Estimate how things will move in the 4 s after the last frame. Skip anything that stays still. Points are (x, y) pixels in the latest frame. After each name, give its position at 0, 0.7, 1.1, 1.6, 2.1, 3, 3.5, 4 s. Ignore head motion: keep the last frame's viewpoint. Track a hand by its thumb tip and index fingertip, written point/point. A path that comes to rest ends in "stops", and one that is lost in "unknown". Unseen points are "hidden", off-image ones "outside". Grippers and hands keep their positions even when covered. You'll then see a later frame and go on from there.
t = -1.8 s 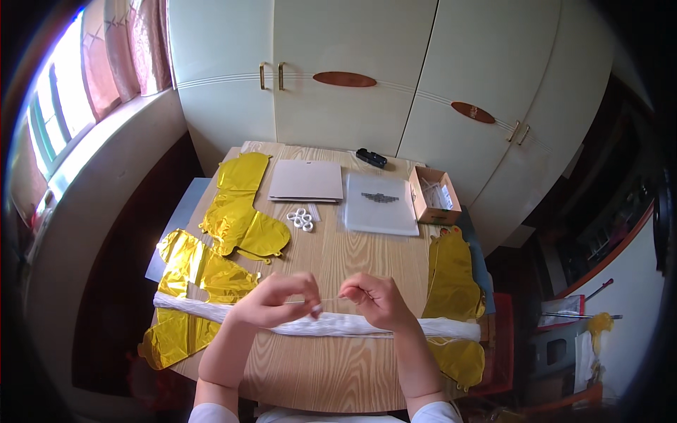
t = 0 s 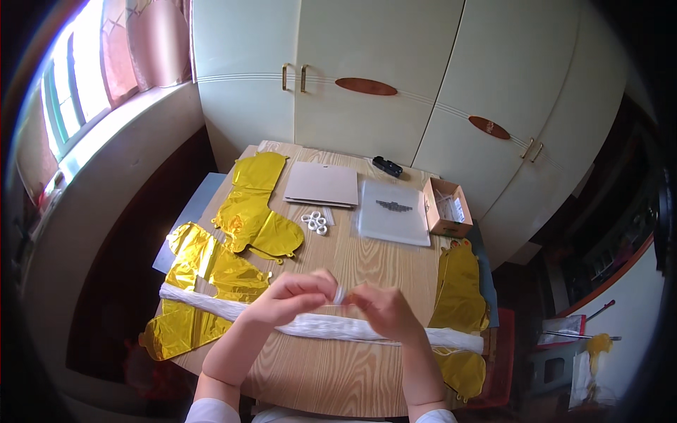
white string wound into a small coil: (338, 295) (347, 292) (347, 315) (350, 297) (350, 297) (349, 283) (348, 286) (344, 289)
left hand: (332, 303)/(344, 294) (338, 298)/(347, 296) (339, 305)/(350, 304) (338, 296)/(348, 294) (342, 296)/(352, 294) stops
right hand: (352, 304)/(354, 301) (350, 303)/(349, 302) (353, 296)/(354, 295) (352, 301)/(352, 298) (359, 281)/(362, 281) (348, 289)/(361, 284) (351, 290)/(351, 282) (350, 293)/(347, 284)

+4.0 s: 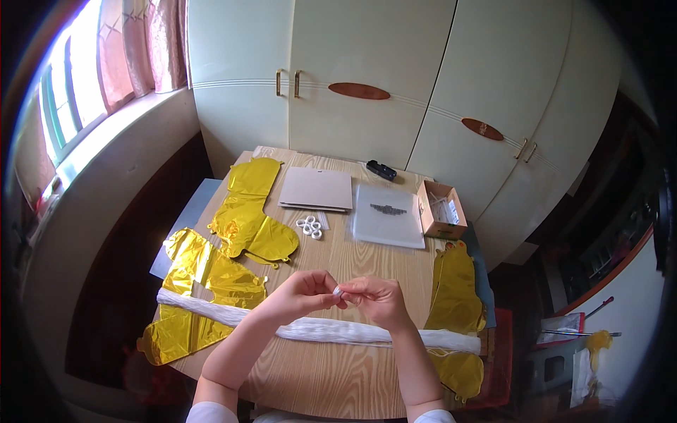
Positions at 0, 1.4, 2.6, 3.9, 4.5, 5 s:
white string wound into a small coil: (337, 292) (328, 264) (312, 237) (311, 235) (306, 239) (306, 239)
left hand: (336, 297)/(337, 295) (324, 270)/(327, 257) (302, 233)/(302, 232) (308, 240)/(306, 241) (305, 268)/(306, 260) (308, 321)/(309, 317)
right hand: (344, 296)/(340, 287) (331, 266)/(332, 265) (323, 242)/(320, 236) (320, 243)/(314, 236) (326, 259)/(322, 254) (321, 325)/(323, 321)

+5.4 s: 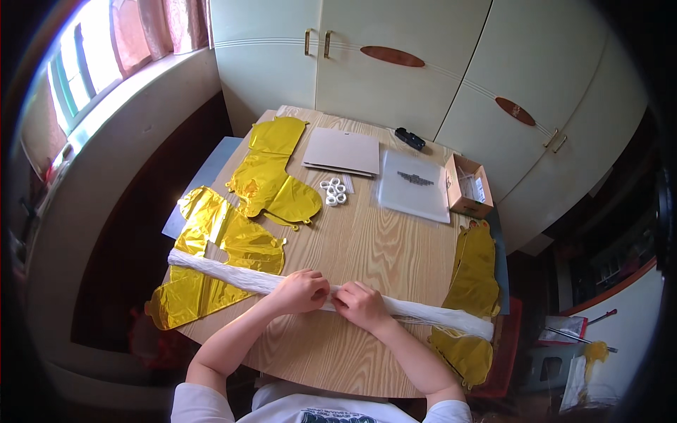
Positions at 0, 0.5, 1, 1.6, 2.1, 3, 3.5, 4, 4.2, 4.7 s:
white string wound into a small coil: hidden hidden hidden hidden (335, 291) (367, 278) (364, 256) (351, 222) (349, 268) (361, 261)
left hand: (322, 295)/(324, 292) (323, 296)/(325, 291) (326, 296)/(327, 292) (325, 297)/(326, 292) (327, 298)/(327, 292) (363, 268)/(367, 271) (340, 255)/(340, 256) (340, 228)/(347, 241) (341, 258)/(349, 267) (350, 259)/(356, 254)
right hand: (337, 299)/(340, 298) (338, 297)/(341, 295) (338, 294)/(342, 292) (340, 295)/(343, 294) (342, 290)/(345, 289) (366, 281)/(354, 277) (384, 253)/(381, 260) (358, 275)/(363, 272) (369, 261)/(372, 258) (362, 272)/(363, 269)

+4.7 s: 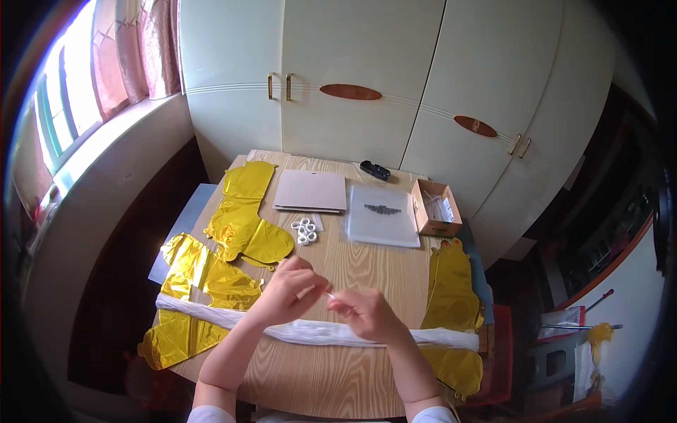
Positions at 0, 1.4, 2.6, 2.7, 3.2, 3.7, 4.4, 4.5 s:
white string wound into a small coil: (329, 294) (328, 272) (331, 276) (335, 292) (332, 269) (336, 287) (332, 297) (330, 299)
left hand: (318, 293)/(324, 288) (322, 289)/(330, 287) (322, 286)/(331, 282) (325, 296)/(335, 294) (326, 286)/(336, 267) (332, 292)/(334, 287) (330, 302)/(331, 304) (329, 303)/(329, 304)
right hand: (331, 304)/(332, 301) (332, 302)/(334, 301) (332, 298)/(334, 297) (342, 285)/(343, 285) (336, 286)/(339, 284) (342, 283)/(348, 285) (340, 301)/(333, 290) (337, 300)/(333, 293)

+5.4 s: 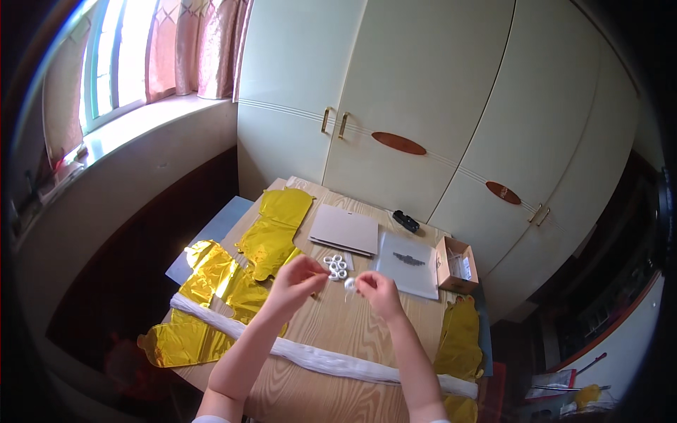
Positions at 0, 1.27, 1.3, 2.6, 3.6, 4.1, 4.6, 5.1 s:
white string wound into a small coil: (350, 284) (336, 245) (335, 247) (325, 298) (341, 258) stops
left hand: (328, 277)/(324, 275) (324, 270)/(324, 256) (324, 271)/(325, 256) (332, 307)/(329, 306) (316, 265)/(314, 259) (312, 262)/(310, 259) (313, 262)/(310, 259) (334, 280)/(331, 277)
right hand: (359, 283)/(358, 283) (347, 246)/(347, 245) (347, 248)/(347, 247) (338, 305)/(325, 297) (343, 257)/(343, 256) (348, 258)/(349, 252) (341, 269)/(342, 256) (337, 354)/(335, 350)

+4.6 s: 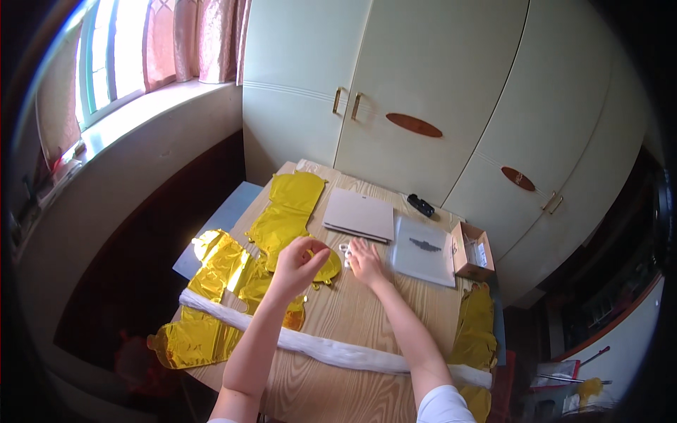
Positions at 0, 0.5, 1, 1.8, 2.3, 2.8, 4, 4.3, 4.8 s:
white string wound into a small coil: hidden hidden hidden (351, 347) (371, 338) (381, 343) (389, 401) (392, 415) outside
left hand: (328, 253)/(324, 250) (352, 272)/(348, 269) (361, 281)/(357, 278) (366, 321)/(366, 308) (364, 344)/(361, 338) (384, 356)/(380, 361) (368, 393)/(357, 392) outside/(356, 420) outside
right hand: (352, 256)/(352, 242) (352, 346)/(351, 342) (347, 356)/(349, 354) (353, 347)/(354, 345) (371, 340)/(369, 339) (372, 356)/(369, 345) (410, 406)/(406, 403) (408, 413)/(405, 409) outside

